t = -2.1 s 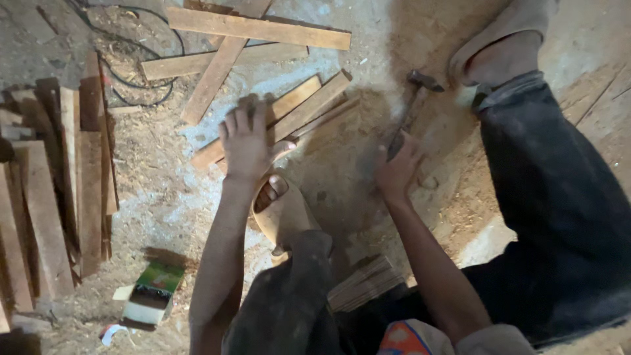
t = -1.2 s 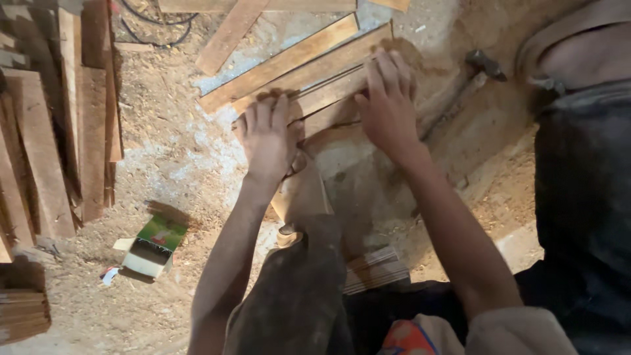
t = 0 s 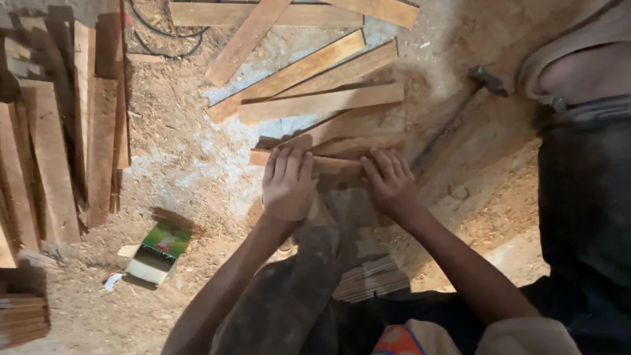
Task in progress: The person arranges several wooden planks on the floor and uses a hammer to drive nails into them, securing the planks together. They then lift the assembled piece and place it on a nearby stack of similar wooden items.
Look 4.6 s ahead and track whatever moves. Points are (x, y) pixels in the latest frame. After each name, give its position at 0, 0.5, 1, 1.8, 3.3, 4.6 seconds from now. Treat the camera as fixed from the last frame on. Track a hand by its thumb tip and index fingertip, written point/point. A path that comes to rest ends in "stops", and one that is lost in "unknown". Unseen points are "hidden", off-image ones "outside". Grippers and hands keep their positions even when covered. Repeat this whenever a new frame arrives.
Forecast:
light yellow wooden plank: (345, 147) (345, 147) (332, 116) (327, 120) (307, 134) (308, 124)
reddish-brown wooden plank: (330, 165) (332, 142) (332, 139) (325, 134) (289, 144) (306, 142)
left hand: (317, 180)/(309, 153) (316, 166)/(307, 144) (276, 151)/(262, 130) (272, 156)/(267, 149) (257, 157)/(255, 151) (256, 155)/(244, 143)
right hand: (366, 174)/(365, 157) (374, 136)/(362, 114) (383, 111)/(403, 80) (386, 112)/(397, 86) (363, 125)/(374, 124) (378, 111)/(388, 88)

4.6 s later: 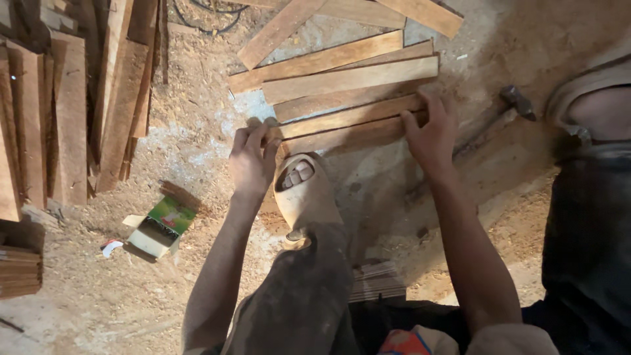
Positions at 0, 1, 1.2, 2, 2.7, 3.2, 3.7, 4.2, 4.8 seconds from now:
golden wooden plank: (315, 61) (315, 61) (315, 61) (315, 61) (324, 29) (317, 37) (353, 56) (356, 59) (361, 59)
tan wooden plank: (380, 58) (380, 58) (380, 58) (380, 58) (338, 50) (333, 56) (356, 79) stops
grey-brown wooden plank: (340, 101) (340, 101) (340, 101) (340, 101) (342, 68) (337, 74) (356, 97) stops
light yellow wooden plank: (347, 117) (353, 102) (355, 98) (355, 98) (341, 87) (338, 90) (355, 111) (360, 114) (359, 115)
reddish-brown wooden plank: (349, 135) (356, 116) (356, 116) (356, 116) (340, 105) (340, 109) (354, 128) (358, 130) (358, 131)
pale beige wooden plank: (350, 80) (362, 100) (359, 143) (355, 123) (344, 127) (343, 130) (350, 147) (353, 149) (355, 148)
left hand: (276, 140)/(266, 125) (303, 139)/(305, 113) (309, 166)/(311, 146) (305, 150)/(306, 136) (269, 75)/(245, 47) (314, 86)/(285, 45) (320, 121)/(293, 72) (278, 81)/(253, 44) (293, 88)/(270, 54)
right hand: (406, 114)/(421, 92) (420, 93)/(423, 68) (418, 142)/(417, 122) (405, 119)/(411, 95) (406, 70)/(421, 34) (371, 65)/(381, 23) (376, 150)/(390, 108) (428, 97)/(451, 63) (424, 97)/(441, 66)

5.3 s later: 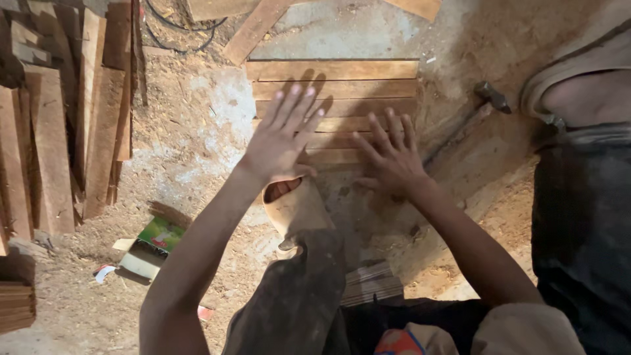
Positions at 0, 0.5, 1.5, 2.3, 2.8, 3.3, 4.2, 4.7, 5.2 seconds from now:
hammer: (452, 136) (452, 136) (452, 136) (452, 136) (456, 142) (449, 161) (430, 207) (412, 200) (403, 196)
bunch of small nails: hidden hidden hidden hidden (135, 267) (332, 174) hidden hidden hidden
left hand: (316, 177)/(320, 106) (311, 162)/(314, 93) (152, 248)/(152, 252) (154, 255)/(151, 263) (138, 265)/(134, 260) (327, 169)/(329, 172) (400, 153)/(416, 143) (398, 150)/(406, 136) (401, 150)/(409, 135)
right hand: (356, 181)/(357, 129) (347, 160)/(351, 108) outside (501, 148)/(513, 128) (438, 152)/(455, 144) (433, 171)/(441, 163) (412, 231)/(412, 241) (401, 230)/(408, 227) (395, 225)/(405, 228)

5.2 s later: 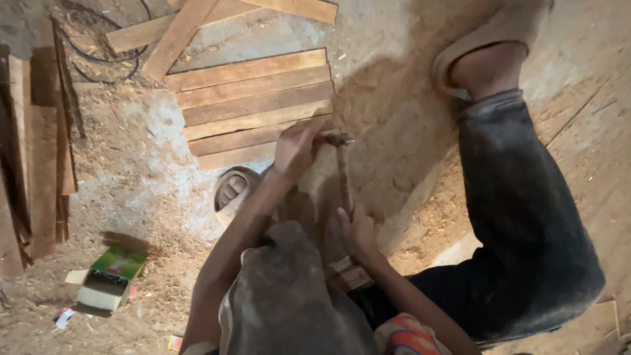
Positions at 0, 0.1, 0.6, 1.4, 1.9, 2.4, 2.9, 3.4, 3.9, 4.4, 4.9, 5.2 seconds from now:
hammer: (344, 183) (349, 185) (355, 184) (364, 172) (364, 171) (367, 169) (342, 173) (339, 173) (356, 166) stops
left hand: (322, 137)/(322, 121) (322, 141)/(326, 123) (309, 131)/(308, 126) (291, 148)/(298, 145) (295, 156)/(292, 160) (304, 152)/(305, 148) (306, 129)/(304, 120) (305, 133)/(300, 117) (277, 121)/(267, 109) (290, 139)/(296, 136) (296, 149)/(299, 143) (305, 152)/(304, 145)
right hand: (341, 211)/(353, 213) (341, 211)/(352, 211) (345, 212)/(354, 211) (352, 189)/(355, 197) (352, 187)/(354, 195) (352, 191)/(353, 196) (332, 203)/(341, 206) (330, 202)/(342, 197) (342, 192)/(353, 193) (346, 183)/(350, 184) stops

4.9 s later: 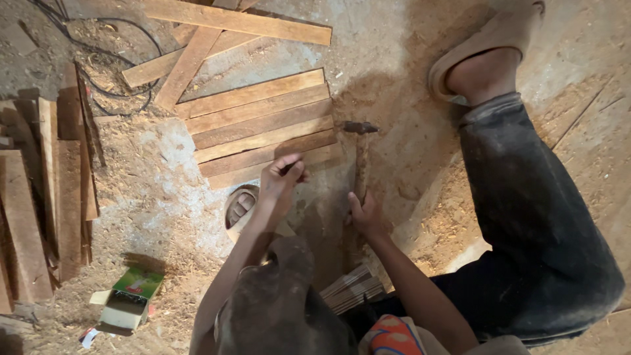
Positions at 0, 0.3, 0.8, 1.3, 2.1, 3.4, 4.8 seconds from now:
hammer: (361, 174) (361, 172) (351, 170) (338, 166) (338, 165) (367, 164) (339, 149)
bunch of small nails: (288, 169) (292, 166) hidden hidden hidden (301, 113) hidden
left hand: (300, 164)/(302, 158) (308, 167)/(307, 160) (309, 127)/(309, 121) (310, 125)/(308, 117) (295, 127)/(297, 109) (313, 113)/(313, 101) (312, 108)/(307, 95)
right hand: (351, 193)/(354, 195) (351, 193)/(354, 196) (342, 198)/(348, 205) (332, 198)/(343, 196) (332, 196)/(344, 195) (354, 185)/(355, 189) (335, 182)/(347, 178)

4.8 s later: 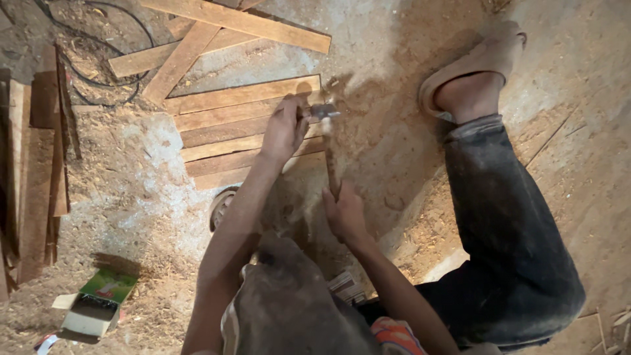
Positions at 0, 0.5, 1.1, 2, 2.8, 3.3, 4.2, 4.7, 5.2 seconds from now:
hammer: (330, 160) (328, 162) (349, 165) (350, 160) (336, 144) (349, 151) (344, 154) (325, 135) (316, 134)
bunch of small nails: hidden hidden (280, 126) (300, 106) hidden hidden hidden hidden hidden
left hand: (307, 117)/(303, 105) (294, 119)/(298, 103) (286, 120)/(288, 113) (308, 103)/(308, 96) (300, 102)/(300, 89) (280, 89)/(280, 82) (298, 87)/(302, 78) (294, 89)/(295, 70) (283, 92)/(279, 72)
right hand: (325, 192)/(336, 189) (324, 193)/(333, 190) (339, 187)/(343, 194) (338, 186)/(340, 193) (325, 180)/(337, 172) (335, 179)/(344, 181) (334, 180)/(338, 189) (316, 167)/(327, 162) (315, 167)/(325, 164)

